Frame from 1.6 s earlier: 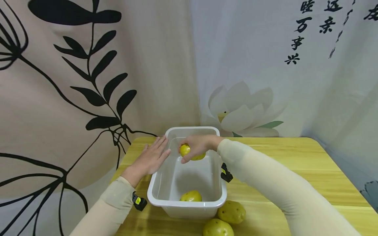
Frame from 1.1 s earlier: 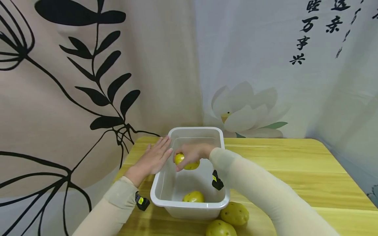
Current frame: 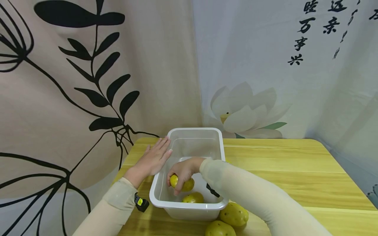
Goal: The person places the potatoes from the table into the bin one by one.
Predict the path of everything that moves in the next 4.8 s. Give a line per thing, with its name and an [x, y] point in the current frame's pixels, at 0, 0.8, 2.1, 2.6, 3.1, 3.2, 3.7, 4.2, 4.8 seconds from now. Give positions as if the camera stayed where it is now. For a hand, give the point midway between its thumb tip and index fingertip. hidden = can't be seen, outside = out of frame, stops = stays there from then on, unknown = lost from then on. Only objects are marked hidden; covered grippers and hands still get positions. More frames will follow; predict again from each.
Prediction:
right hand: [169, 190] [168, 185] [180, 173] [194, 165] [215, 154] [219, 152] [234, 148] [236, 152] [227, 159]

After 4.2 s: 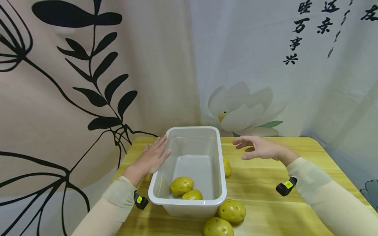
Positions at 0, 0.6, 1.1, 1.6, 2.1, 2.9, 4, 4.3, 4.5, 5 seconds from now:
yellow potato: [227, 167] [227, 167] [227, 166] [227, 163] [231, 165] [241, 168] [237, 167] stops
right hand: [233, 150] [225, 157] [219, 162] [214, 164] [224, 163] [234, 164] [225, 167] stops

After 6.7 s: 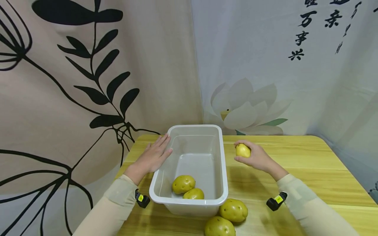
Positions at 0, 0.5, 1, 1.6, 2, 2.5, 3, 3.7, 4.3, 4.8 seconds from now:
yellow potato: [245, 152] [243, 148] [235, 145] [219, 140] [210, 136] [203, 131] [195, 132] [189, 142] [186, 154] [187, 163]
right hand: [231, 151] [230, 148] [220, 146] [204, 142] [196, 136] [188, 129] [180, 130] [175, 141] [171, 156] [171, 165]

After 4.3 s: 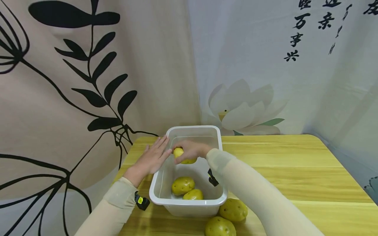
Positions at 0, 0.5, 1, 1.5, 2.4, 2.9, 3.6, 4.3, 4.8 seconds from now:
yellow potato: [185, 155] [185, 163] [187, 169] [187, 173] [201, 181] stops
right hand: [169, 157] [170, 166] [172, 172] [173, 176] [174, 177] [172, 175] [177, 167] [200, 156] [229, 155]

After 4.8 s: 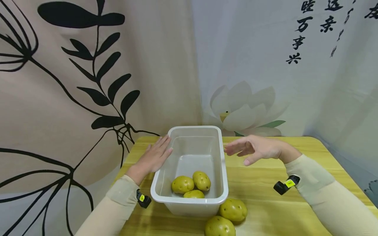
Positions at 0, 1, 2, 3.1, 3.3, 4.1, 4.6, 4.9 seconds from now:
yellow potato: [233, 210] [233, 210] [233, 210] [234, 211] [234, 210] [240, 201] stops
right hand: [230, 156] [245, 177] [233, 197] [226, 212] [226, 212] [231, 199] [227, 202] [227, 206]

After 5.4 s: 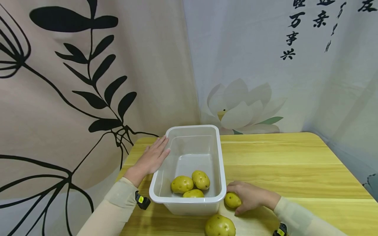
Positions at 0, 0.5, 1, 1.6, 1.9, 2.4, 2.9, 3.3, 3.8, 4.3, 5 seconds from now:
yellow potato: [236, 201] [237, 198] [240, 191] [247, 177] [250, 169] [249, 159] [240, 151] [230, 147] [214, 142] [204, 138] [191, 135]
right hand: [224, 204] [226, 200] [229, 192] [235, 178] [238, 171] [237, 160] [228, 153] [219, 149] [203, 145] [194, 141] [181, 138]

